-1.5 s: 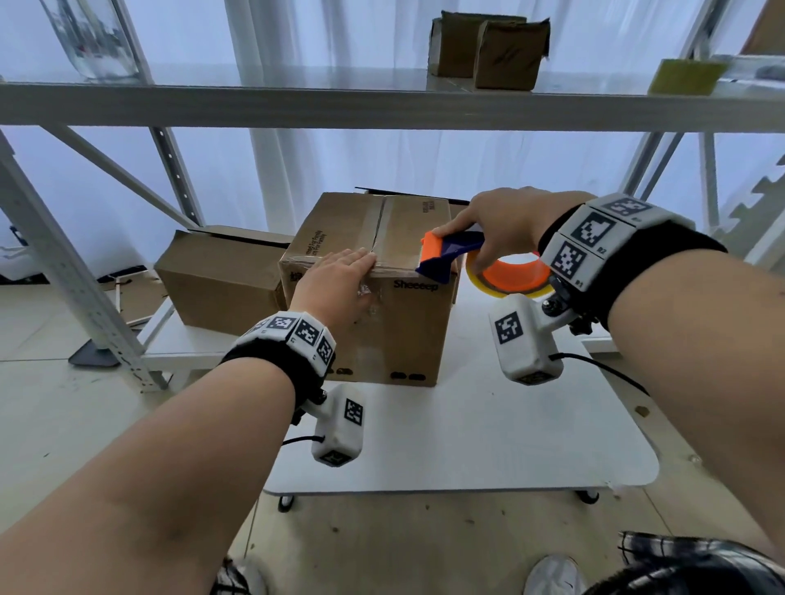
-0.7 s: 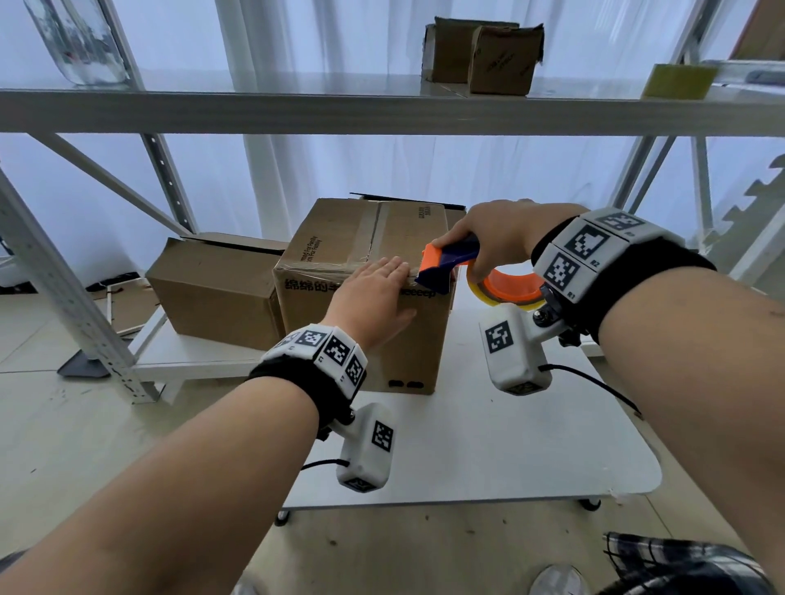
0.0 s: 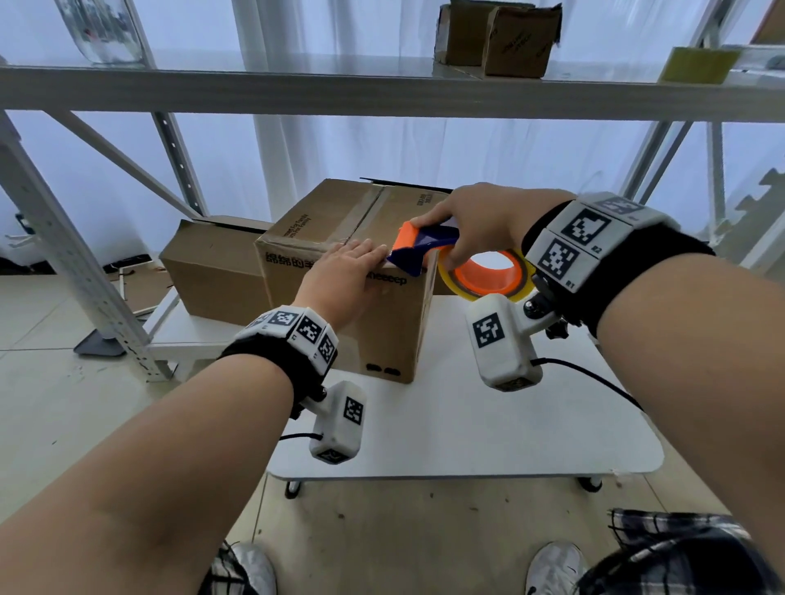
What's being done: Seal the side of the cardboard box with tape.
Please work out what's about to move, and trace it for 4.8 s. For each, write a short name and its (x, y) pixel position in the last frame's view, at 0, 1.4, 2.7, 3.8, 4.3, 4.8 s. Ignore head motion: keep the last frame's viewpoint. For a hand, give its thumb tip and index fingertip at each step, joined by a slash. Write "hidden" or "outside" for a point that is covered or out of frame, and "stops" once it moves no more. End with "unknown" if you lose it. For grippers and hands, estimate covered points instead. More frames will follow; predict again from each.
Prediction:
orange and blue tape dispenser with tape roll: (464, 260) (521, 274) (550, 288) (512, 306) (523, 316) (528, 323)
left hand: (383, 279)/(387, 237) (430, 305)/(419, 243) (431, 292)/(434, 243) (433, 285)/(442, 248) (437, 284)/(446, 249) (431, 285)/(438, 248)
right hand: (440, 265)/(407, 220) (498, 270)/(460, 226) (530, 287)/(498, 237) (510, 298)/(459, 278) (520, 304)/(471, 281) (514, 314)/(482, 277)

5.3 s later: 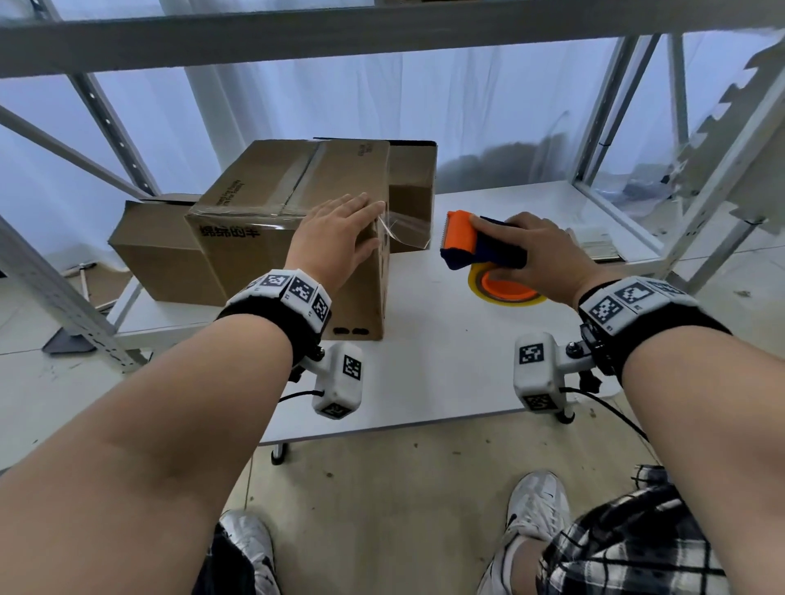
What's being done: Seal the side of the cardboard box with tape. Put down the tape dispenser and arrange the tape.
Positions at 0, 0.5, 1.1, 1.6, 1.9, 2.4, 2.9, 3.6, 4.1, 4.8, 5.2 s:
large printed cardboard box: (298, 236) (299, 234) (298, 235) (298, 232) (293, 234) (296, 233) (297, 232) (295, 233) (301, 235) (321, 233) (316, 234)
orange and blue tape dispenser with tape roll: (494, 260) (495, 271) (494, 261) (440, 269) (464, 302) (458, 296) (458, 303) stops
left hand: (378, 236)/(381, 196) (378, 235)/(380, 197) (377, 235)/(379, 196) (381, 234)/(385, 195) (374, 235)/(376, 196) (372, 252)/(370, 194) (376, 250)/(372, 194) (344, 239)/(356, 189) (354, 238)/(362, 189) (384, 231)/(390, 184) (396, 230)/(386, 192)
right hand: (490, 271)/(478, 208) (490, 281)/(490, 212) (493, 249)/(449, 233) (454, 266)/(439, 251) (478, 303)/(467, 301) (470, 283)/(495, 274) (424, 248)/(439, 237) (410, 241)/(414, 242) (374, 270)/(397, 253) (475, 227)/(480, 215) (490, 213)/(491, 200)

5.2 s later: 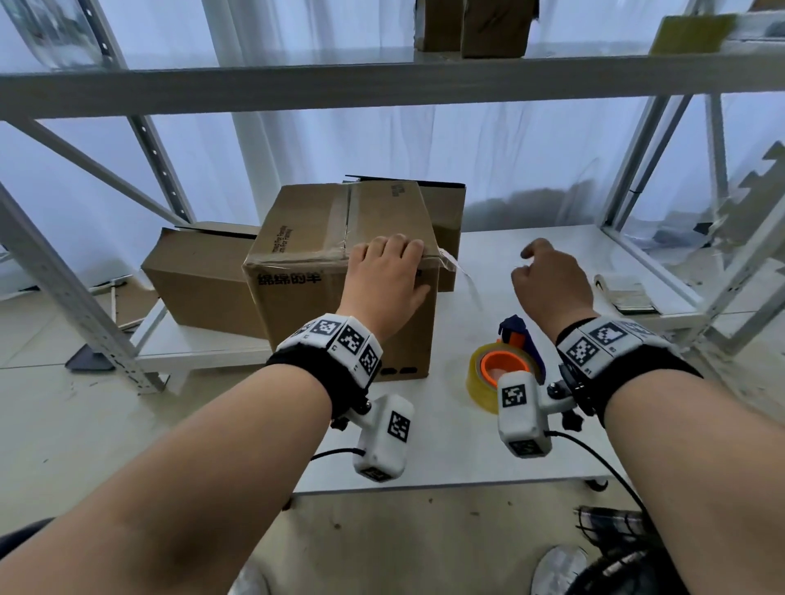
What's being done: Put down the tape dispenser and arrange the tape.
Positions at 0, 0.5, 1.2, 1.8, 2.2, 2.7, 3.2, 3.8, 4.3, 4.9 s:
left hand: (428, 279)/(420, 240) (280, 236)/(293, 220) (275, 251)/(288, 244) (296, 265)/(301, 241) (323, 245)/(330, 225) (329, 274)/(331, 242) (372, 262)/(373, 239) (386, 260)/(386, 235) (424, 269)/(423, 235) (426, 262)/(434, 237)
right hand: (527, 266)/(527, 252) (341, 231)/(332, 220) (304, 276)/(298, 239) (304, 275)/(299, 250) (327, 270)/(335, 242) (348, 286)/(345, 242) (450, 213)/(445, 237) (423, 296)/(457, 245) (456, 279)/(457, 254) (456, 291)/(450, 265)

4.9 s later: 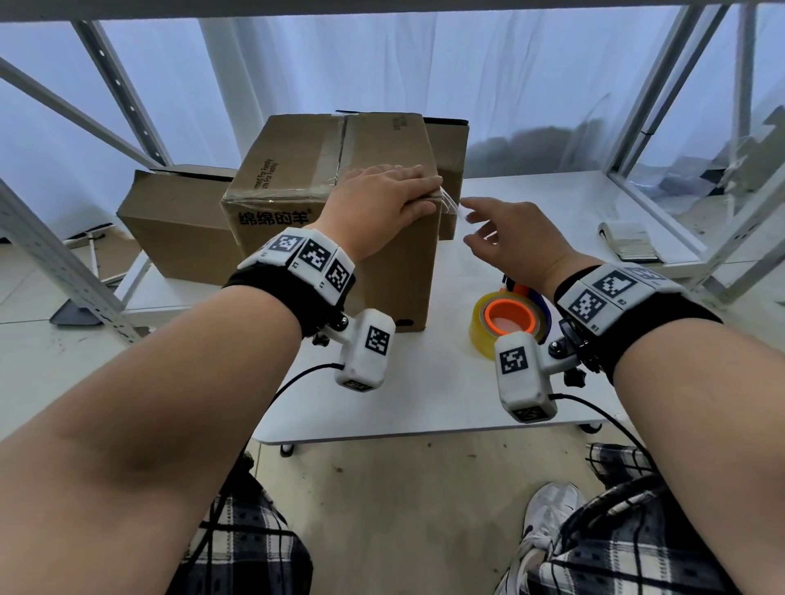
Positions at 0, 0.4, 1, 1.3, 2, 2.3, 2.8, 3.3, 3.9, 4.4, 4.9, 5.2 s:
large printed cardboard box: (337, 221) (337, 220) (337, 221) (336, 221) (334, 222) (334, 221) (327, 218) (324, 219) (323, 218) (318, 219) (321, 217) (307, 223)
left hand: (432, 201)/(440, 173) (439, 199)/(450, 170) (426, 198)/(435, 176) (426, 197)/(436, 173) (421, 198)/(426, 184) (417, 201)/(426, 187) (440, 226)/(435, 172) (414, 241)/(426, 181) (434, 218)/(425, 166) (390, 227)/(419, 176) (391, 231)/(400, 181) (400, 231)/(360, 197)
right hand: (464, 234)/(457, 204) (458, 221)/(458, 214) (445, 218)/(443, 240) (443, 232)/(442, 245) (440, 202)/(438, 210) (424, 207)/(434, 212) (451, 231)/(429, 222) (420, 225)/(429, 203) (441, 238)/(425, 224) (395, 241)/(415, 225) (385, 274)/(409, 241) (374, 285)/(374, 252)

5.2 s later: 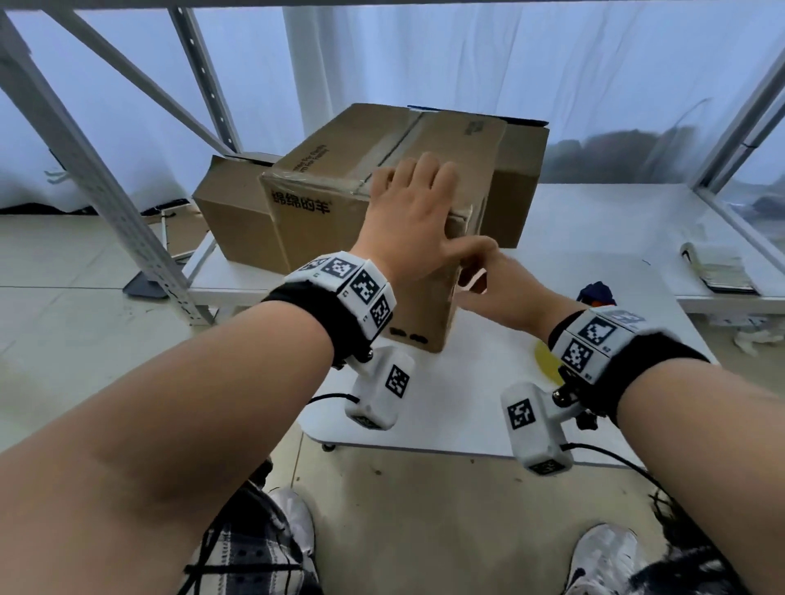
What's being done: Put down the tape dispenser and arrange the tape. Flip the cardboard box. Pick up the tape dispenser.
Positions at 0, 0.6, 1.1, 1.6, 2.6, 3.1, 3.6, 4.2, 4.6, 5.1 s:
large printed cardboard box: (386, 221) (400, 238) (401, 232) (412, 230) (470, 239) (475, 228) stops
orange and blue tape dispenser with tape roll: (567, 337) (567, 337) (567, 337) (567, 337) (567, 337) (582, 344) (612, 332) (525, 197) (483, 221) (489, 244)
left hand: (486, 238)/(445, 198) (311, 183)/(305, 180) (280, 168)/(273, 173) (350, 162)/(277, 170) (404, 170)/(391, 170) (444, 216)/(399, 180) (442, 212)/(406, 181) (393, 101)/(443, 187) (383, 127)/(412, 201) (404, 193)/(411, 212)
right hand: (446, 292)/(450, 256) (438, 229)/(429, 174) (477, 185)/(475, 182) (483, 173)/(496, 141) (607, 194)/(597, 203) (599, 340)/(614, 337) (617, 325)/(632, 320) (501, 229)/(506, 160) (481, 249)/(472, 192) (478, 264)/(479, 207)

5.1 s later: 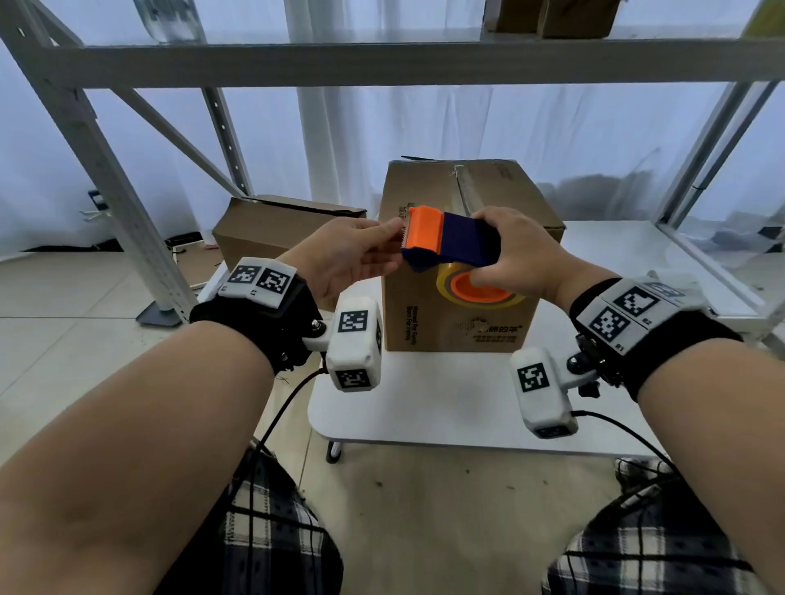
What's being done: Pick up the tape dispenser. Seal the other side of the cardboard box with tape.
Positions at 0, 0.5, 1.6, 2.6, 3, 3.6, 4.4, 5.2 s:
orange and blue tape dispenser with tape roll: (466, 258) (444, 278) (478, 199) (485, 194) (504, 202) (505, 209) (510, 211) (514, 210)
left hand: (403, 224)/(409, 238) (385, 250)/(381, 262) (356, 208)/(350, 226) (334, 202)/(328, 228) (355, 220)/(350, 238) (376, 235)/(379, 261) (352, 234)/(369, 240) (379, 239)/(382, 241)
right hand: (461, 277)/(461, 235) (429, 290)/(420, 221) (450, 197)/(417, 169) (472, 176)/(433, 167) (479, 197)/(455, 177) (477, 205)/(461, 184) (483, 207)/(465, 182) (485, 203)/(464, 177)

